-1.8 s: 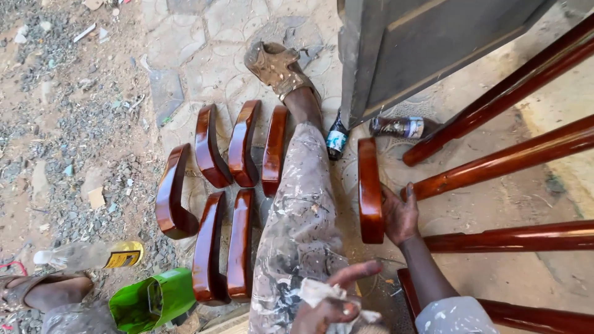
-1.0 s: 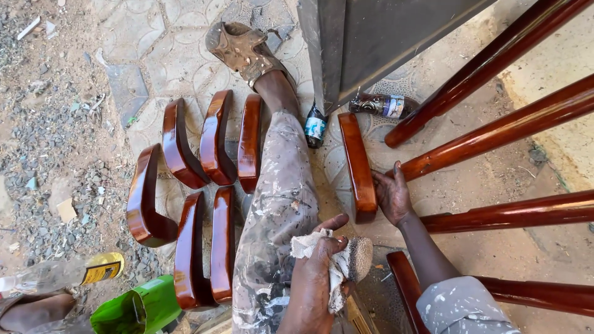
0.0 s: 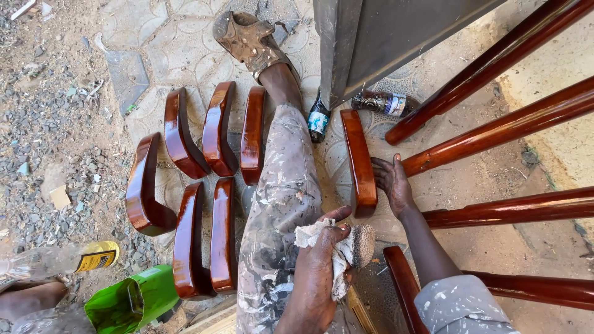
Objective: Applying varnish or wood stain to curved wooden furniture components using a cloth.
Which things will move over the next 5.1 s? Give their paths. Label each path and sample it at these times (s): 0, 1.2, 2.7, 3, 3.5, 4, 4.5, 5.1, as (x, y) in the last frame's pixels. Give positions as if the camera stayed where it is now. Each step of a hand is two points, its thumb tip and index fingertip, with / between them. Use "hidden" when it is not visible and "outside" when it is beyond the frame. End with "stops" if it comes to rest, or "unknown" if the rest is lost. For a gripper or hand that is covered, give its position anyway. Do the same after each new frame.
curved varnished wooden piece: (405, 288) outside outside outside outside outside outside outside
stained white cloth pad: (340, 249) (338, 277) (124, 295) (147, 276) (137, 275) (145, 274) outside outside
left hand: (342, 229)/(349, 209) (343, 274)/(347, 252) (130, 298)/(120, 291) (148, 280)/(147, 279) (137, 284)/(143, 281) (148, 280)/(155, 287) outside/(90, 329) outside
right hand: (401, 156)/(370, 159) (444, 327)/(434, 325) (144, 317)/(159, 320) (151, 293)/(173, 288) (145, 295)/(165, 295) (146, 293)/(160, 295) (142, 324)/(148, 314) outside

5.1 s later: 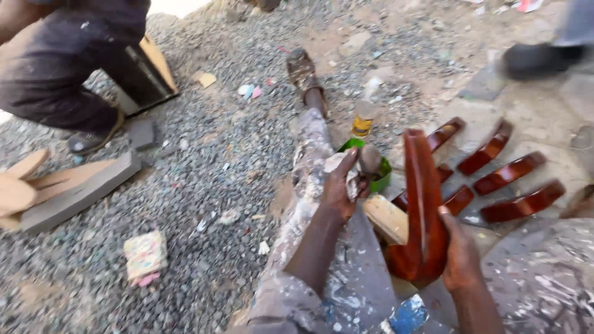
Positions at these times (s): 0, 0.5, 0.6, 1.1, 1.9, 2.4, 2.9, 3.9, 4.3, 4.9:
curved varnished wooden piece: (423, 209) (423, 207) (417, 207) (373, 249) (353, 191) (392, 207) (386, 210) (369, 216) (362, 218) (366, 210)
stained white cloth pad: (353, 167) (354, 173) (355, 169) (413, 193) (273, 151) (319, 175) (379, 232) (296, 156) (270, 176) (361, 222)
left hand: (352, 154)/(365, 159) (353, 161)/(364, 162) (359, 161)/(366, 164) (414, 205)/(429, 175) (277, 142)/(280, 132) (322, 167)/(328, 161) (385, 238)/(400, 217) (310, 152)/(311, 149) (286, 169)/(289, 169) (357, 227)/(366, 208)
right hand: (447, 215)/(432, 214) (433, 223)/(423, 213) (429, 221)/(419, 212) (405, 221)/(387, 219) (366, 205)/(367, 185) (425, 210)/(399, 207) (410, 217)/(387, 212) unknown

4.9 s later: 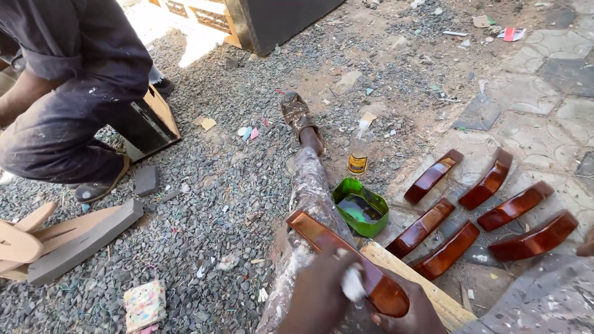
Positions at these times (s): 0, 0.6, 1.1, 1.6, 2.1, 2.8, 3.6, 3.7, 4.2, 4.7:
curved varnished wooden piece: (357, 264) (336, 260) (344, 274) (335, 268) (340, 261) (375, 254) (396, 256) (392, 253) (389, 254) (371, 266)
stained white cloth pad: (353, 280) (262, 202) (327, 269) (270, 204) (336, 287) (374, 297) (370, 278) (324, 216) (403, 320) (279, 188)
left hand: (349, 285)/(356, 264) (272, 200)/(274, 202) (324, 266)/(333, 248) (278, 204)/(276, 200) (335, 292)/(347, 273) (374, 276)/(371, 280) (374, 263)/(375, 248) (335, 211)/(336, 202) (394, 320)/(408, 305) (291, 186)/(287, 183)
right hand: (371, 318)/(367, 269) (364, 296)/(359, 267) (362, 305)/(356, 280) (366, 304)/(355, 280) (399, 276)/(360, 280) (435, 273)/(400, 261) (461, 277)/(407, 250) (462, 276)/(407, 255) (462, 295)/(415, 276) (443, 314)/(397, 289)

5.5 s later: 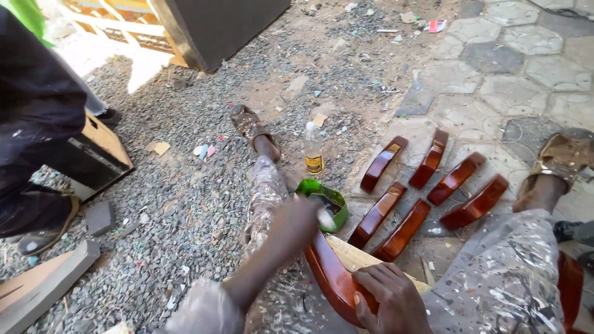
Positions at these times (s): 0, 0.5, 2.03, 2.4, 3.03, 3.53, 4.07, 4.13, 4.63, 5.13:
curved varnished wooden piece: (331, 274) (335, 259) (399, 222) (398, 243) (394, 223) (386, 226) (386, 228) (389, 233) (393, 231) (405, 228)
stained white cloth pad: (325, 218) (296, 170) (295, 182) (353, 262) (388, 269) (396, 275) (406, 288) (406, 309) (392, 292) (360, 286)
left hand: (316, 220)/(318, 214) (299, 182)/(298, 171) (308, 186)/(305, 177) (370, 257)/(371, 246) (400, 267)/(402, 261) (395, 260)/(403, 253) (403, 301)/(419, 282) (388, 318)/(394, 307) (395, 299)/(407, 284) (370, 302)/(378, 283)
right hand: (358, 301)/(355, 280) (374, 293)/(367, 277) (460, 254)/(413, 230) (433, 251)/(413, 236) (431, 243)/(409, 222) (437, 250)/(407, 232) (440, 255)/(409, 234) (446, 257)/(408, 240) (447, 254)/(411, 235) (458, 255)/(425, 231)

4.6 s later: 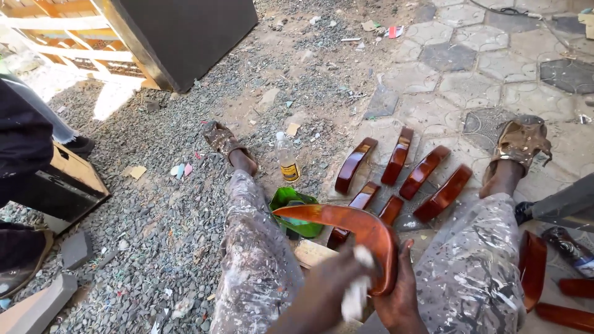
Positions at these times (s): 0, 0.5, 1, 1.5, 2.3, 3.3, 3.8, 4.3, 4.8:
curved varnished wooden piece: (362, 229) (373, 225) (372, 232) (372, 233) (364, 240) (374, 232) (375, 236) (365, 237) (364, 204)
stained white cloth pad: (357, 286) (332, 285) (360, 297) (326, 272) (316, 246) (347, 297) (340, 300) (293, 270) (279, 208)
left hand: (360, 292)/(370, 276) (342, 299)/(348, 279) (353, 284)/(357, 280) (342, 286)/(345, 267) (337, 258)/(334, 237) (356, 291)/(357, 275) (349, 298)/(349, 281) (305, 263)/(299, 251) (287, 213)/(283, 202)
right hand: (411, 245)/(379, 231) (422, 245)/(393, 226) (408, 253)/(385, 237) (374, 255)/(375, 236) (390, 249)/(376, 236) (395, 253)/(381, 239) (379, 253)/(377, 233) (364, 257)/(365, 230) (362, 227)/(370, 201)

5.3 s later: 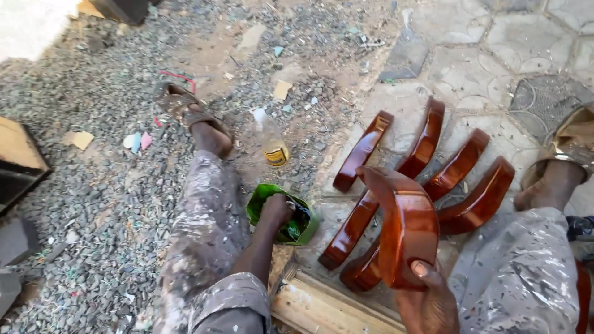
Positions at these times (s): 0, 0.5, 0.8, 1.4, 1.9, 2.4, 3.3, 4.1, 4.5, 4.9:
curved varnished wooden piece: (405, 223) (394, 224) (419, 248) (423, 289) (441, 309) (438, 329) outside outside outside (461, 313)
stained white cloth pad: (290, 206) (297, 217) (284, 221) outside outside outside (319, 310) (268, 241) (350, 327) outside
left hand: (288, 211)/(287, 206) (296, 208)/(297, 212) (283, 211)/(290, 217) outside outside outside (332, 325)/(338, 305) (285, 241)/(283, 233) outside/(365, 315) outside
right hand: (415, 269)/(411, 233) (410, 269)/(413, 222) (459, 281)/(460, 237) (476, 314)/(458, 269) outside/(465, 283) outside/(466, 289) outside/(508, 306) outside/(531, 314) outside/(513, 313) outside/(482, 304)

